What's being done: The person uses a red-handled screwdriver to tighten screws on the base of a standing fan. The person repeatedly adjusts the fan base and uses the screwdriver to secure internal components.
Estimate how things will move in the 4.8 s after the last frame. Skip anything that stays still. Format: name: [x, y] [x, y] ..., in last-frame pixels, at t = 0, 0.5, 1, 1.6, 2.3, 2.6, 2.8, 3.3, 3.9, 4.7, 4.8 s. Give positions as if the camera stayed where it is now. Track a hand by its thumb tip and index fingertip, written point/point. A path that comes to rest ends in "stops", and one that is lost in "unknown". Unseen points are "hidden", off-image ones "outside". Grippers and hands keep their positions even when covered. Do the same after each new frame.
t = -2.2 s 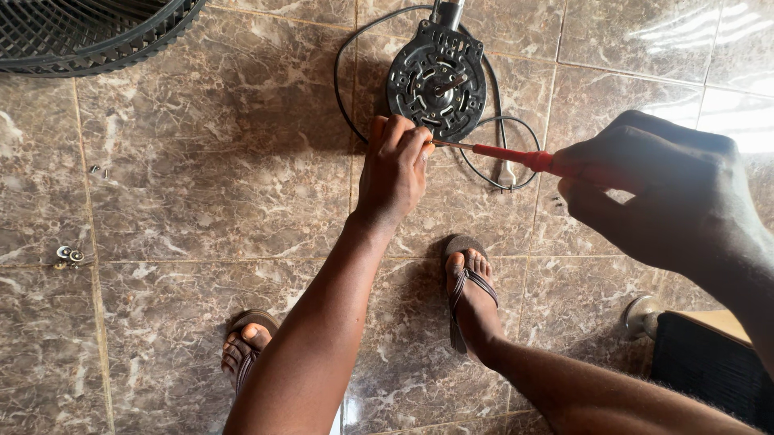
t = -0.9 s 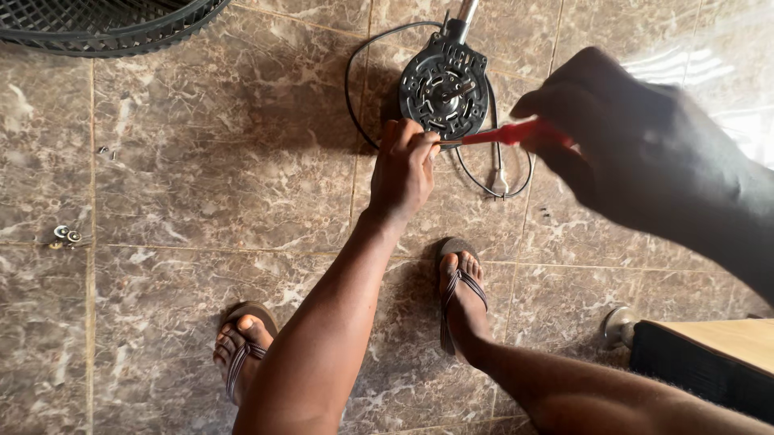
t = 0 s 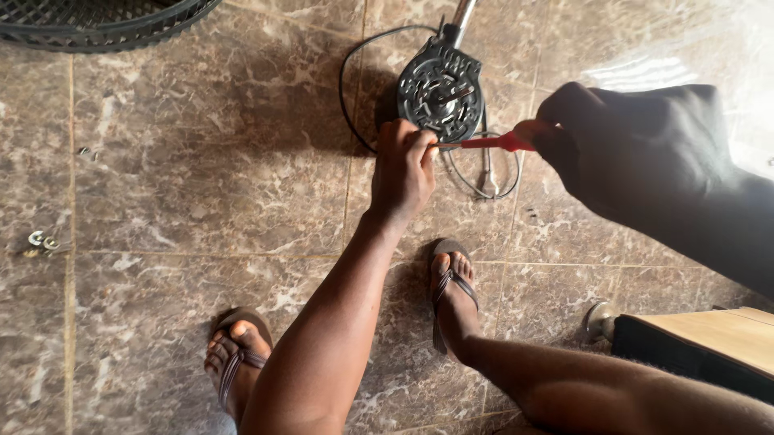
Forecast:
red-handled screwdriver: [510, 141] [493, 135] [498, 129] [486, 135] [515, 111] [520, 112] [540, 103] [511, 155] [516, 138] [515, 150] [509, 145]
black fan motor with metal pole: [440, 93] [435, 96] [436, 91] [434, 82] [420, 89] [420, 98] [420, 103] [413, 121] stops
left hand: [434, 148]/[431, 138] [434, 146]/[429, 145] [433, 146]/[430, 139] [424, 139]/[425, 129] [410, 132]/[411, 133] [409, 140]/[406, 139] [414, 142]/[419, 155] [411, 161]/[419, 170] stops
right hand: [538, 146]/[552, 128] [501, 153]/[503, 127] [521, 149]/[547, 118] [507, 147]/[549, 152] [517, 131]/[533, 127] [518, 140]/[534, 134] [543, 127]/[558, 119] [534, 160]/[534, 180] [540, 138]/[522, 164] [533, 151]/[523, 172] [534, 153]/[524, 172]

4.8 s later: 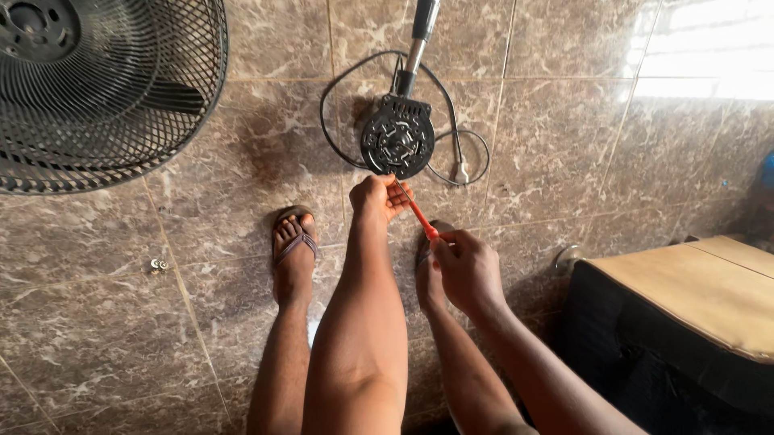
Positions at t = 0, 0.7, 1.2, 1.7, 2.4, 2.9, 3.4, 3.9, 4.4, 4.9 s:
red-handled screwdriver: [429, 230] [431, 230] [432, 230] [431, 230] [425, 226] [428, 222] [419, 219] [414, 204] [416, 216] [401, 208]
black fan motor with metal pole: [398, 139] [398, 144] [397, 141] [397, 141] [396, 136] [397, 132] [396, 139] [394, 130] [392, 123] [377, 128]
left hand: [393, 176]/[401, 182] [390, 179]/[399, 185] [390, 179]/[399, 184] [389, 178]/[398, 183] [390, 177]/[397, 182] [391, 170]/[397, 177] [391, 169]/[397, 176] [388, 164]/[395, 175] [384, 157]/[390, 168] [371, 162]/[370, 178]
right hand: [438, 244]/[441, 244] [438, 242]/[441, 239] [439, 244]/[442, 240] [438, 242]/[440, 240] [424, 250]/[434, 228] [433, 230]/[443, 238] [426, 222]/[432, 222] [422, 209]/[434, 208] [419, 219]/[431, 209] [411, 200]/[413, 208]

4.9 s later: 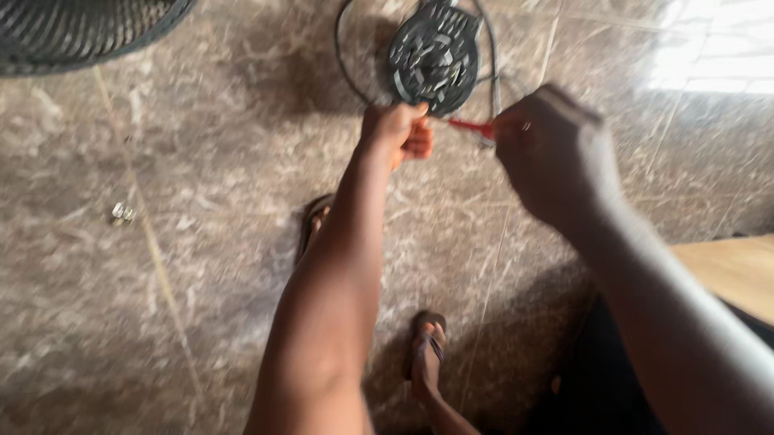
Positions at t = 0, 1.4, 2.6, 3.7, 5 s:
red-handled screwdriver: [486, 129] [483, 122] [457, 126] [465, 115] [465, 127]
black fan motor with metal pole: [433, 60] [440, 42] [439, 36] [443, 28] [446, 36]
left hand: [418, 105]/[416, 125] [427, 105]/[418, 100] [428, 99]/[419, 98] [426, 93]/[420, 93] [426, 91]/[420, 92]
right hand: [503, 117]/[502, 129] [495, 131]/[519, 115] [461, 133]/[503, 122] [471, 136]/[505, 105] [461, 132]/[492, 134]

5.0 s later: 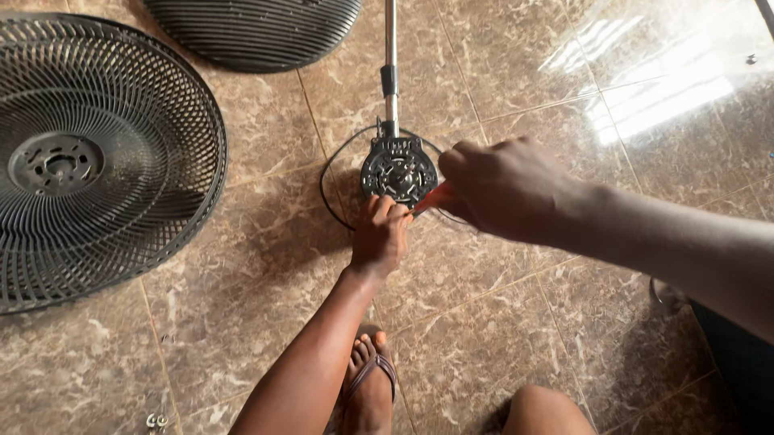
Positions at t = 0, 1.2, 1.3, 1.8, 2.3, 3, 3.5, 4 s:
red-handled screwdriver: [437, 196] [436, 196] [433, 199] [446, 202] [445, 207] [517, 184] [464, 245] [463, 244]
black fan motor with metal pole: [399, 175] [398, 170] [399, 174] [400, 170] [404, 172] [396, 180] [390, 188] [390, 194]
left hand: [407, 215]/[403, 218] [410, 214]/[403, 214] [410, 215]/[403, 214] [409, 215]/[405, 209] [408, 216]/[409, 208] [403, 214]/[399, 205] [392, 223]/[391, 208] [392, 232]/[392, 216]
right hand: [436, 199]/[460, 191] [446, 197]/[453, 185] [443, 198]/[454, 187] [448, 197]/[469, 192] [441, 194]/[463, 189] [543, 190]/[542, 188] [464, 273]/[472, 269] [540, 242]/[544, 243]

